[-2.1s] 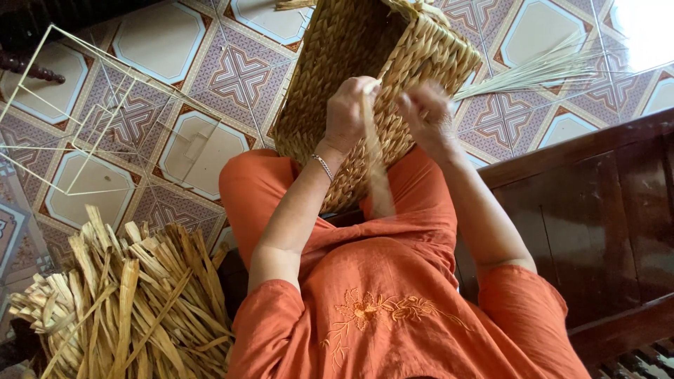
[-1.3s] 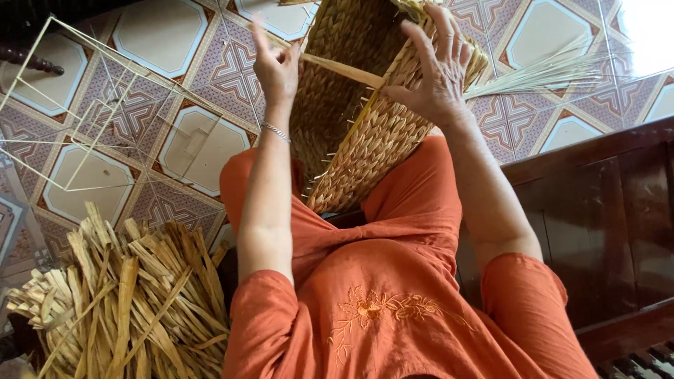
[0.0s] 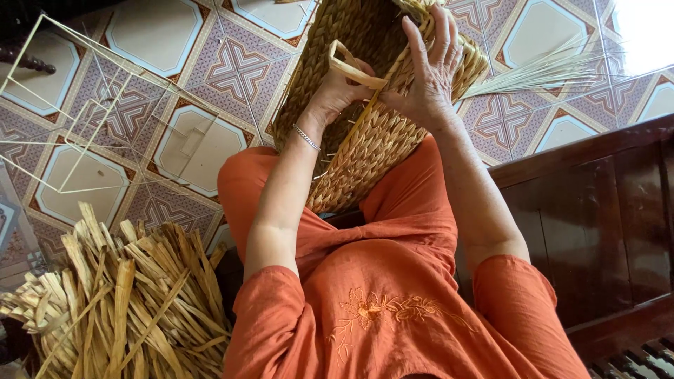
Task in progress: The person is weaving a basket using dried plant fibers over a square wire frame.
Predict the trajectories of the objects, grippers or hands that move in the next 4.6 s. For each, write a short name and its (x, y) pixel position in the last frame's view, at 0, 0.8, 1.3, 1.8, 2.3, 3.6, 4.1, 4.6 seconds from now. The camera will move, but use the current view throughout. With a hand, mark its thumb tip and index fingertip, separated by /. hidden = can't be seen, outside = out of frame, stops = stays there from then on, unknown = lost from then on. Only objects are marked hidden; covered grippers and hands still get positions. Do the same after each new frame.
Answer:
dried plant fiber strip: (339, 61) (351, 79) (397, 140) (380, 113) (385, 130) (330, 61) (333, 67) (342, 64)
left hand: (376, 92)/(371, 73) (366, 87)/(361, 79) (367, 98)/(370, 84) (374, 93)/(372, 64) (374, 96)/(368, 97) (330, 50)/(297, 28) (320, 64)/(327, 63) (362, 90)/(359, 71)
right hand: (386, 93)/(408, 27) (392, 122)/(399, 125) (428, 187)/(428, 186) (376, 125)/(383, 135) (381, 141)/(391, 153) (378, 89)/(386, 74) (381, 96)/(387, 74) (385, 95)/(388, 75)

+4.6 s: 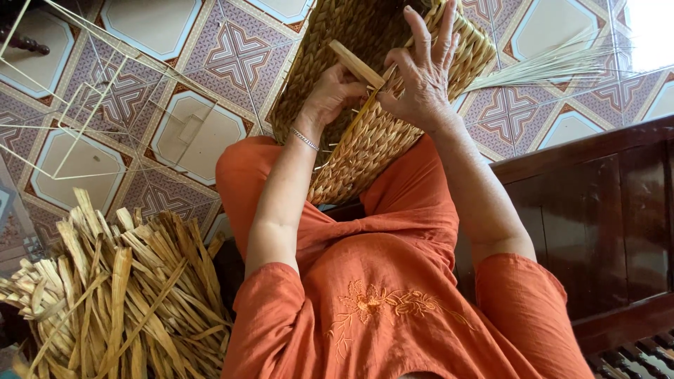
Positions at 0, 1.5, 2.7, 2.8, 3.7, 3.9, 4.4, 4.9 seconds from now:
dried plant fiber strip: (348, 57) (359, 78) (393, 144) (386, 132) (382, 122) (317, 61) (336, 66) (337, 72)
left hand: (367, 85)/(364, 64) (362, 86)/(369, 77) (373, 93)/(373, 79) (374, 91)/(372, 78) (375, 107)/(369, 93) (361, 93)/(364, 98) (337, 59)/(330, 47) (323, 62)/(326, 49)
right hand: (391, 90)/(395, 70) (395, 139)/(401, 137) (413, 154)/(413, 136) (387, 134)/(391, 122) (384, 126)/(387, 144) (389, 67)/(406, 45) (389, 85)/(398, 48) (387, 89)/(400, 49)

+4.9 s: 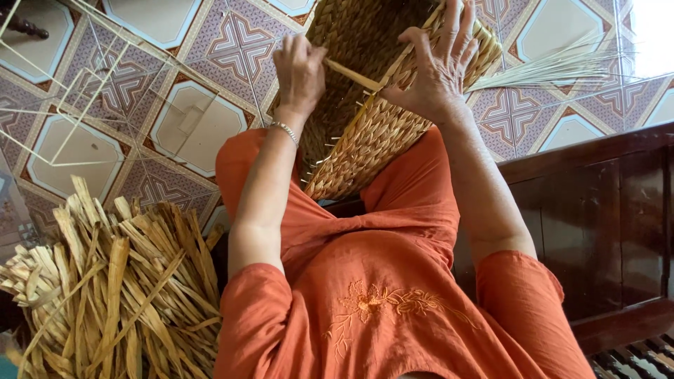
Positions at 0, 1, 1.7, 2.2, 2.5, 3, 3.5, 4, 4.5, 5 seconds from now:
dried plant fiber strip: (342, 69) (349, 71) (352, 65) (356, 65) (358, 64) (356, 68) (396, 120) (401, 127) (377, 118) (375, 115)
left hand: (328, 59)/(331, 46) (366, 87)/(366, 72) (368, 85)/(373, 72) (369, 88)/(373, 82) (373, 90)/(375, 80) (373, 87)/(377, 85) (366, 86)/(370, 76) (376, 85)/(376, 87) (374, 84)/(369, 85) (368, 86)/(364, 81)
right hand: (393, 89)/(408, 49) (401, 86)/(412, 46) (394, 92)/(408, 30) (378, 101)/(385, 96) (378, 98)/(386, 93) (383, 95)/(387, 95) (416, 140)/(424, 142) (429, 158)/(432, 159) (381, 127)/(387, 141) (372, 127)/(383, 137)

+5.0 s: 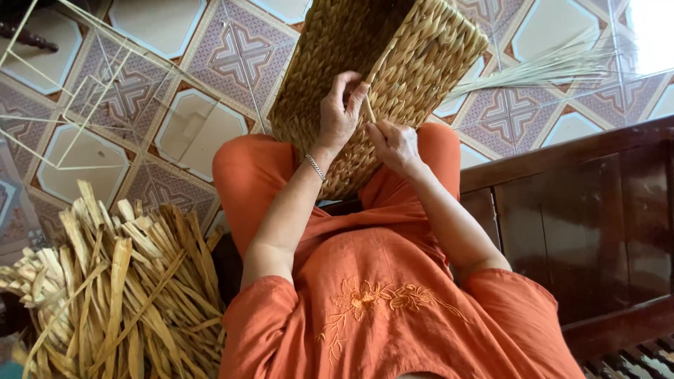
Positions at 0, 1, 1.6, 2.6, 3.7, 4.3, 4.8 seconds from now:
dried plant fiber strip: (372, 114) (322, 79) (339, 76) (354, 75) (385, 119) (374, 116) (371, 117)
left hand: (365, 85)/(361, 80) (349, 85)/(356, 100) (333, 81)/(326, 58) (367, 90)/(368, 74) (360, 88)/(363, 78) (363, 92)/(361, 85) (358, 91)/(356, 87)
right hand: (370, 126)/(380, 136) (379, 75)/(378, 59) (374, 94)/(373, 77) (379, 98)/(376, 74) (400, 138)/(408, 140) (373, 119)/(374, 130) (373, 128)/(381, 138)

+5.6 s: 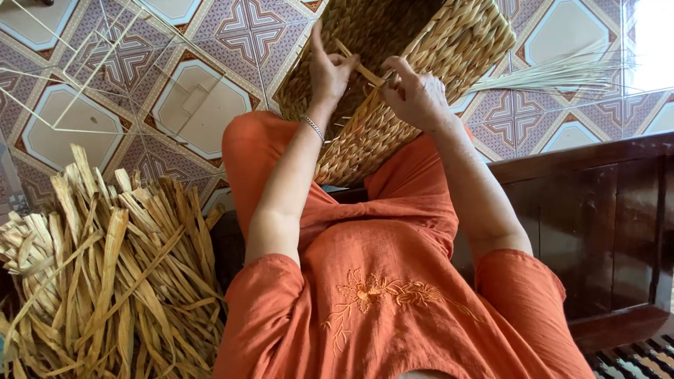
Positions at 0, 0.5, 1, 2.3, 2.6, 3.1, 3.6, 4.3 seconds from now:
dried plant fiber strip: (358, 66) (355, 65) (366, 75) (387, 114) (383, 111) (379, 107) (371, 105) (364, 74)
left hand: (353, 52)/(321, 27) (345, 67)/(345, 58) (369, 85)/(372, 75) (368, 84)/(372, 79) (374, 85)/(376, 87) (373, 93)/(373, 86) (374, 93)/(374, 86) (357, 65)/(361, 55)
right hand: (388, 89)/(387, 65) (389, 94)/(389, 69) (386, 96)/(389, 69) (400, 137)/(406, 136) (390, 127)/(396, 121) (377, 121)/(383, 130) (372, 113)/(375, 124) (382, 89)/(384, 62)

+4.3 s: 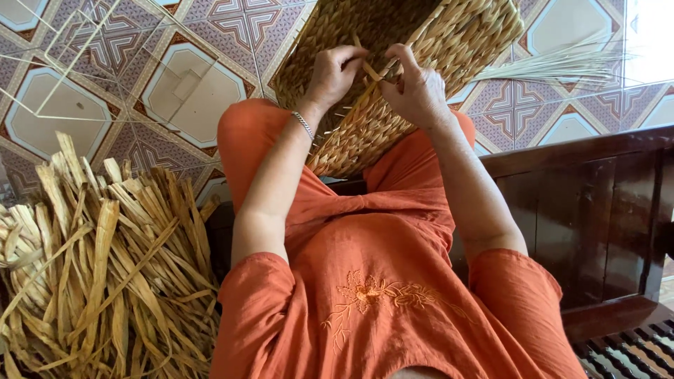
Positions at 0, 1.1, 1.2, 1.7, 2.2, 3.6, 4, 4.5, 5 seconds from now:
dried plant fiber strip: (366, 66) (371, 73) (371, 72) (370, 72) (381, 98) (351, 81) (364, 76) (359, 72) (366, 76)
left hand: (360, 57)/(364, 46) (375, 79)/(379, 63) (374, 78)/(376, 62) (370, 76)/(372, 56) (365, 76)/(371, 70) (362, 78)/(362, 79) (354, 65)/(339, 38) (348, 69)/(354, 65) (365, 82)/(367, 71)
right hand: (385, 83)/(389, 54) (389, 87)/(391, 55) (389, 87)/(389, 51) (378, 87)/(385, 81) (391, 117)/(396, 116) (382, 68)/(382, 65) (383, 82)/(385, 49) (382, 86)/(385, 49) (383, 90)/(387, 51)

